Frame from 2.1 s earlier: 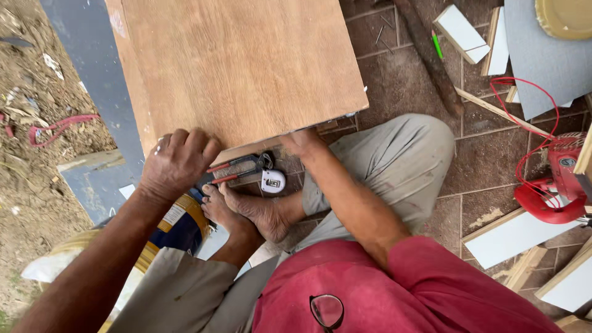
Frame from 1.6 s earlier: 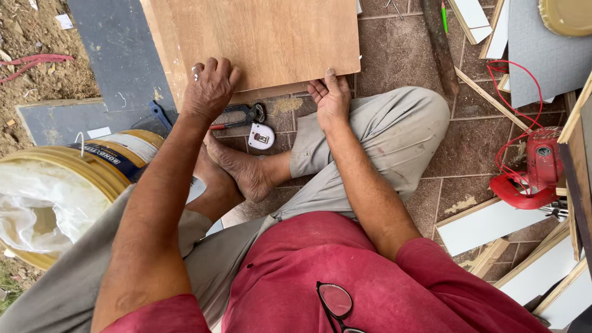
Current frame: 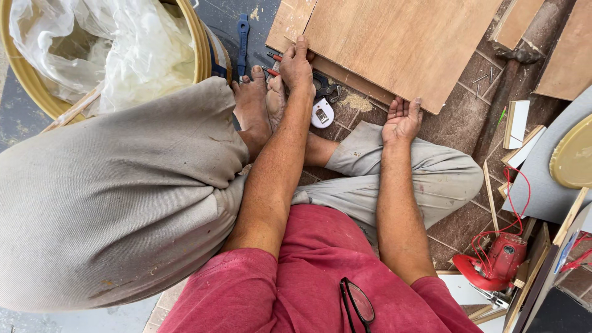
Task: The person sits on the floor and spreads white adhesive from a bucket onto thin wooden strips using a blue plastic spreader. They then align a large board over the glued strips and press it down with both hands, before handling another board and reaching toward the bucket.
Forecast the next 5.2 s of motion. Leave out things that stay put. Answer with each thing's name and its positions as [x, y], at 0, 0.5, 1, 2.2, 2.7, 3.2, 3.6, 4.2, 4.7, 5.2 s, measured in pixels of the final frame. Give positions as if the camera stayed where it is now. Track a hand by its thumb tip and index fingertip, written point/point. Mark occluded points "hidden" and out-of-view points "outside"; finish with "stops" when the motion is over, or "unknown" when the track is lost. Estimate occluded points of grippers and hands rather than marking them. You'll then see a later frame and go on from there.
large plywood board: [402, 42] [393, 47] [393, 47] [389, 53] [394, 46] [420, 30] [399, 51] [420, 68] stops
white laminated plywood plank: [465, 289] [465, 289] [465, 289] [465, 289] [465, 289] [465, 289] [465, 289] [439, 289] [390, 290] [415, 273]
left hand: [301, 21]/[307, 29] [288, 25]/[293, 26] [292, 24]/[284, 24] [296, 27]/[269, 20] [303, 22]/[281, 10] [288, 23]/[274, 11] [277, 17]/outside [351, 14]/outside [370, 53]/[376, 33] [415, 107]/[420, 86]
right hand: [428, 83]/[423, 81] [427, 82]/[422, 81] [426, 81]/[422, 80] [423, 84]/[420, 84] [421, 82]/[417, 82] [423, 90]/[414, 91] [409, 101]/[410, 105] [410, 257]/[436, 297] [337, 277]/[371, 301] [365, 321]/[396, 293]

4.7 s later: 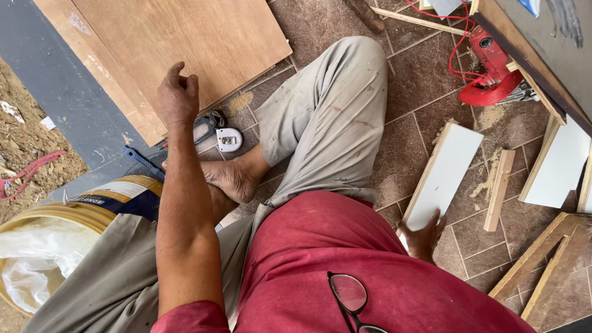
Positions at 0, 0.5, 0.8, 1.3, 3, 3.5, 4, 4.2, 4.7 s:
white laminated plywood plank: [440, 180] [431, 152] [354, 105] [278, 109] [262, 89] [329, 80] [323, 78] [304, 72] [246, 113]
red-handled pincers: [202, 128] [202, 128] [202, 128] [202, 128] [202, 128] [182, 142] [162, 157] [154, 163] [160, 174]
left hand: [196, 70]/[182, 54] [267, 55]/[255, 36] [284, 24]/outside [182, 69]/[196, 51] [106, 122]/[112, 109] [221, 90]/[220, 96] [203, 136]/[195, 143] [174, 130]/[186, 131] [163, 150]/[174, 150]
right hand: [394, 212]/[445, 199] [434, 230]/[445, 178] [413, 191]/[397, 132] [390, 120]/[398, 105] [355, 53]/outside [358, 65]/[361, 12] [351, 66]/[351, 21] [349, 48]/[348, 2] [298, 77]/[291, 37]

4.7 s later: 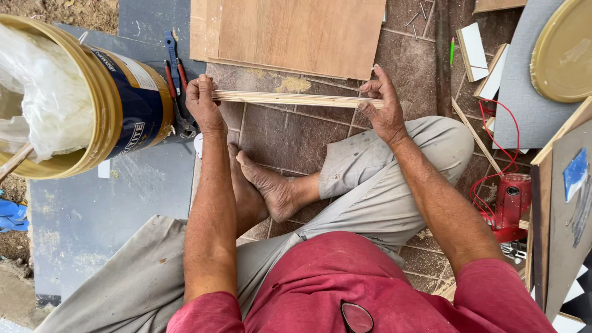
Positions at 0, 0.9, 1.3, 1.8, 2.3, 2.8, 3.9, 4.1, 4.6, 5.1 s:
large plywood board: [301, 33] [301, 33] [301, 33] [301, 33] [306, 34] [310, 41] [296, 56] [299, 58] [301, 60] [306, 58]
left hand: [201, 71]/[209, 78] [211, 73]/[200, 62] [219, 68]/[208, 58] [174, 51]/[180, 50] [211, 43]/[202, 41] [224, 48]/[215, 47] [203, 59]/[197, 57] [205, 64]/[198, 61] [208, 63]/[207, 63] [198, 48]/[203, 48]
right hand: [359, 104]/[378, 68] [360, 102]/[372, 80] [357, 95]/[381, 65] [398, 72]/[405, 62] [365, 73]/[368, 62] [378, 71]/[377, 65] [385, 88]/[382, 78] [384, 89]/[381, 79] [382, 90]/[381, 76] [386, 87]/[395, 69]

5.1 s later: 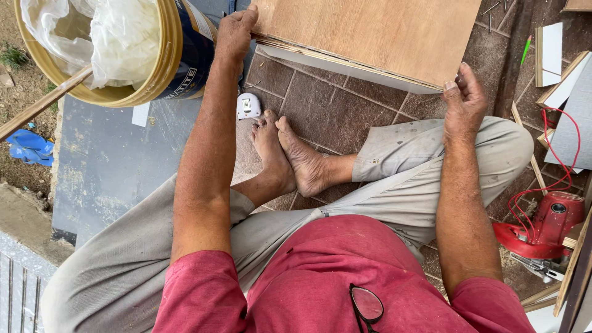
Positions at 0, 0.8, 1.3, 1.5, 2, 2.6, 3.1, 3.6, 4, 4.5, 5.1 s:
large plywood board: [370, 32] [356, 41] [357, 41] [358, 41] [391, 30] [411, 32] [410, 35] [406, 35] [399, 41] [367, 46] [361, 40]
left hand: [258, 4]/[260, 7] [280, 47]/[266, 12] [281, 43]/[266, 11] [282, 41]/[267, 11] [278, 41]/[262, 11] [285, 39]/[282, 29] [286, 44]/[282, 27] [283, 44]/[281, 29] [284, 46]/[279, 29] [283, 42]/[276, 23] [280, 44]/[273, 24]
right hand: [446, 79]/[459, 61] [438, 96]/[449, 78] [439, 95]/[449, 77] [440, 95]/[448, 77] [452, 93]/[458, 77] [457, 95]/[463, 79] [456, 99]/[461, 84] [454, 99]/[459, 84] [453, 99]/[458, 85] [442, 102]/[452, 80] [442, 97]/[452, 80]

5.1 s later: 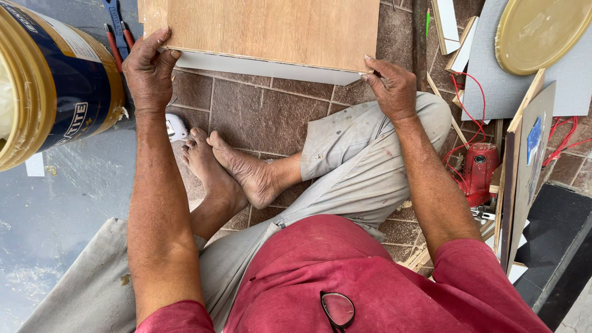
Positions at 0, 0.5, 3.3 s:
large plywood board: [273, 30] [273, 34] [350, 24]
white laminated plywood plank: [266, 68] [267, 69] [301, 65]
right hand: [362, 78]/[368, 60] [362, 79]/[365, 61] [380, 71]/[381, 53]

